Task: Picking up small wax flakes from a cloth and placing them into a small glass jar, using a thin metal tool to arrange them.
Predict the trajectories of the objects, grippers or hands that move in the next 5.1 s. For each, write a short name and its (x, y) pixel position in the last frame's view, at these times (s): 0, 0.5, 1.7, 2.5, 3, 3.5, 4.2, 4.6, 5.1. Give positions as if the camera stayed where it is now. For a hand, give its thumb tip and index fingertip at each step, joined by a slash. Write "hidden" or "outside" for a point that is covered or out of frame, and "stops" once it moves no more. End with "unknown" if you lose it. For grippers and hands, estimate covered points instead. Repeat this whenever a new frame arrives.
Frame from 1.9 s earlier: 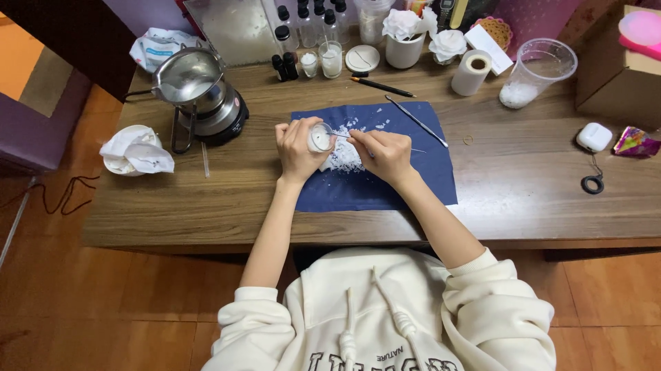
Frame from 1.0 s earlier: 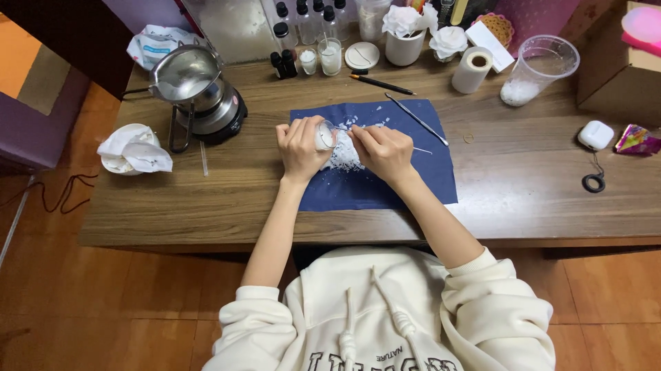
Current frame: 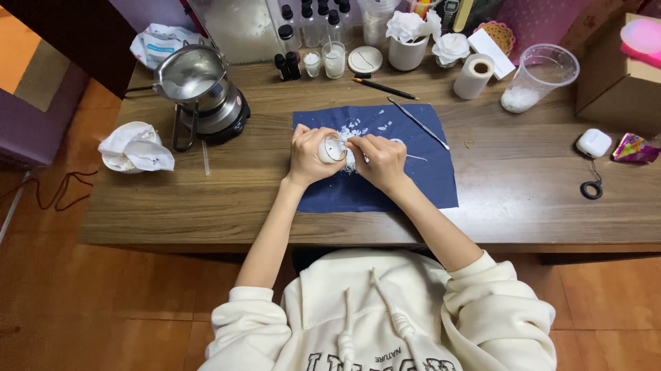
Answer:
thin metal tool: (380, 149) (379, 150) (386, 141) (386, 145) (386, 147) (385, 148) (382, 148) (396, 141) (388, 137)
left hand: (345, 154)/(337, 140) (347, 158)/(336, 144) (352, 155)/(347, 125) (347, 158)/(341, 137) (347, 163)/(340, 143) (340, 168)/(338, 151) (331, 178)/(337, 166) (351, 165)/(341, 125) (347, 141)/(335, 133)

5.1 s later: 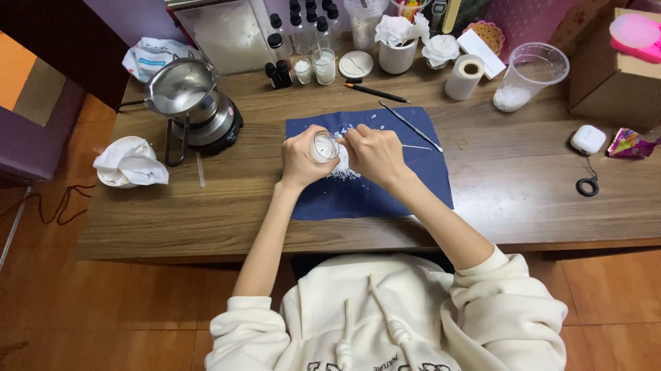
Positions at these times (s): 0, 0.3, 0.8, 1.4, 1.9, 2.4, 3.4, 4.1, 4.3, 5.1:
small glass candle jar: (322, 147) (323, 153) (321, 157) (320, 164) (321, 170) (323, 153) (322, 152) (322, 160) (323, 163) (321, 150)
left hand: (340, 148)/(327, 141) (339, 160)/(329, 147) (338, 168)/(330, 155) (333, 179)/(331, 169) (331, 187)/(329, 180) (336, 174)/(334, 158) (341, 160)/(330, 150) (332, 174)/(331, 165) (330, 181)/(329, 171) (332, 169)/(339, 136)
right hand: (349, 136)/(354, 144) (347, 141)/(354, 149) (346, 142)/(353, 153) (342, 146)/(351, 156) (339, 151)/(350, 160) (342, 140)/(351, 148) (344, 135)/(350, 146) (340, 140)/(351, 152) (339, 143)/(351, 154) (342, 133)/(350, 147)

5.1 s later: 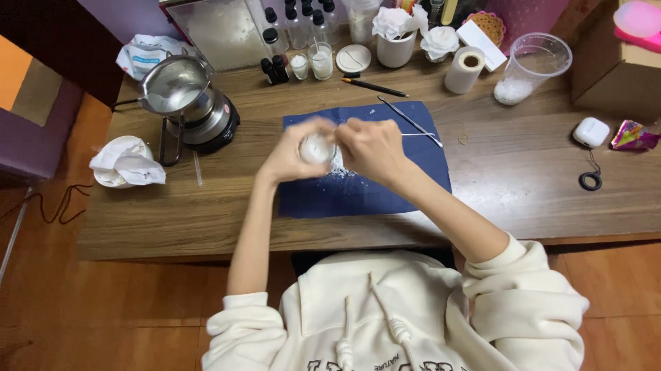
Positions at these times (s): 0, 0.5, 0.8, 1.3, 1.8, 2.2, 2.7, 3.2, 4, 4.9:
small glass candle jar: (318, 148) (317, 150) (316, 156) (316, 158) (316, 161) (317, 166) (317, 172) (316, 178) (318, 166) (316, 162)
thin metal tool: (382, 135) (380, 141) (377, 144) (379, 145) (378, 146) (378, 146) (378, 147) (378, 146) (383, 149) (390, 156)
left hand: (330, 167)/(337, 134) (331, 149)/(322, 143) (335, 161)/(322, 152) (335, 165)/(323, 156) (332, 172)/(323, 162) (325, 180)/(323, 171) (326, 190)/(316, 180) (326, 199)/(311, 186) (332, 176)/(338, 164) (343, 164)/(330, 155)
right hand: (340, 131)/(348, 144) (337, 133)/(346, 145) (335, 139)/(343, 149) (334, 141)/(344, 151) (334, 142)/(344, 153) (335, 146)/(345, 156) (331, 151)/(344, 160) (329, 158)/(344, 164) (336, 152)/(349, 159) (346, 149)/(347, 147)

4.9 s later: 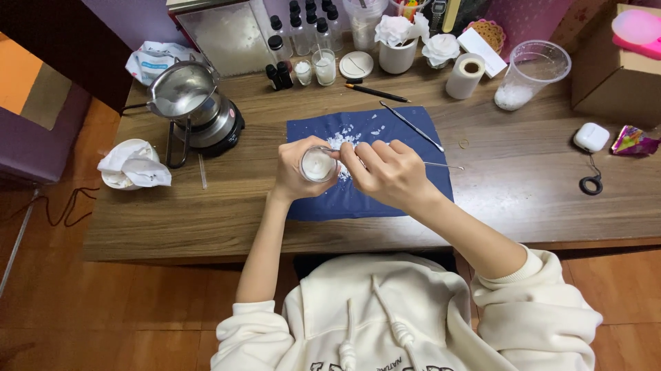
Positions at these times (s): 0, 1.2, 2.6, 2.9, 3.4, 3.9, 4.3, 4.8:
small glass candle jar: (318, 165) (322, 191) (319, 193) (324, 185) (327, 180) (327, 177) (330, 178) (331, 185)
thin metal tool: (390, 159) (396, 168) (388, 193) (392, 180) (398, 182) (407, 181) (400, 172) (402, 175)
left hand: (345, 167)/(331, 158) (337, 208)/(327, 193) (334, 212)/(326, 200) (340, 205)/(340, 165) (354, 179)/(337, 156) (353, 173)/(335, 159) (358, 179)/(341, 167) (365, 185)/(342, 176)
right hand: (347, 151)/(348, 150) (353, 169)/(352, 169) (345, 186)/(341, 182) (350, 171)/(348, 169) (346, 172)/(349, 169) (363, 165)/(366, 169) (361, 162)/(360, 164) (364, 171)/(364, 177)

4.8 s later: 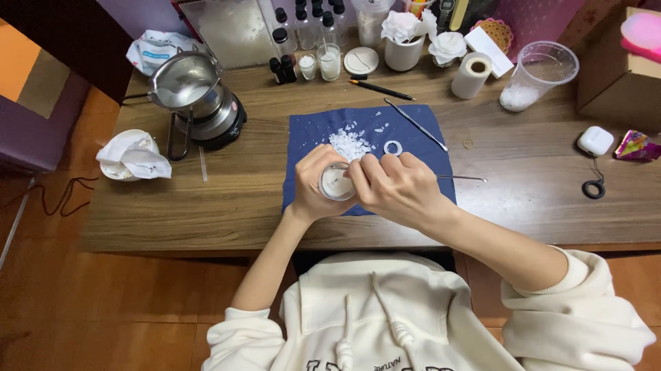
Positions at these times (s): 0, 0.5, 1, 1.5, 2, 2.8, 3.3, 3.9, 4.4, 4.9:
small glass candle jar: (337, 182) (335, 192) (329, 145) (331, 161) (331, 170) (332, 184) (326, 156) stops
thin metal tool: (409, 174) (408, 173) (398, 138) (405, 144) (402, 152) (406, 156) (415, 133) (414, 140) (419, 140) (383, 150)
left hand: (370, 183)/(348, 174) (367, 204)/(344, 188) (354, 152)/(333, 129) (358, 154)/(341, 149) (362, 175)/(346, 165) (348, 191)/(343, 185) (347, 162)/(340, 150) (343, 153)/(333, 145) (344, 156)/(335, 148) (347, 155)/(329, 146)
right hand: (371, 169)/(371, 175) (364, 172)/(370, 183) (354, 135)/(362, 145) (368, 145)/(368, 154) (362, 151)/(366, 166) (366, 158)/(373, 170) (366, 138)/(386, 146) (366, 155)/(397, 154) (364, 153)/(397, 152) (360, 147)/(353, 152)

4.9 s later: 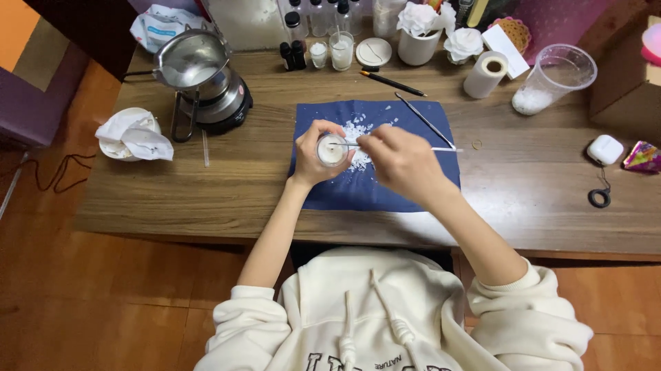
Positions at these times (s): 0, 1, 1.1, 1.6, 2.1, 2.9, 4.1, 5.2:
small glass candle jar: (332, 149) (332, 149) (332, 150) (334, 158) (333, 173) (347, 171) (347, 163) (320, 134)
thin metal tool: (393, 146) (387, 142) (387, 142) (388, 142) (391, 147) (401, 166) (422, 154) (425, 128)
left hand: (354, 148)/(338, 138) (357, 152)/(339, 141) (358, 152)/(340, 143) (357, 166)/(344, 155) (346, 186)/(341, 175) (371, 170)/(366, 159) (373, 174)/(360, 150) (342, 133)/(327, 118)
right hand: (369, 141)/(362, 146) (358, 140)/(360, 147) (359, 141)/(360, 148) (362, 141)/(364, 151) (359, 149)/(369, 163) (378, 163)/(375, 159) (380, 145)/(383, 150) (364, 133)/(390, 139)

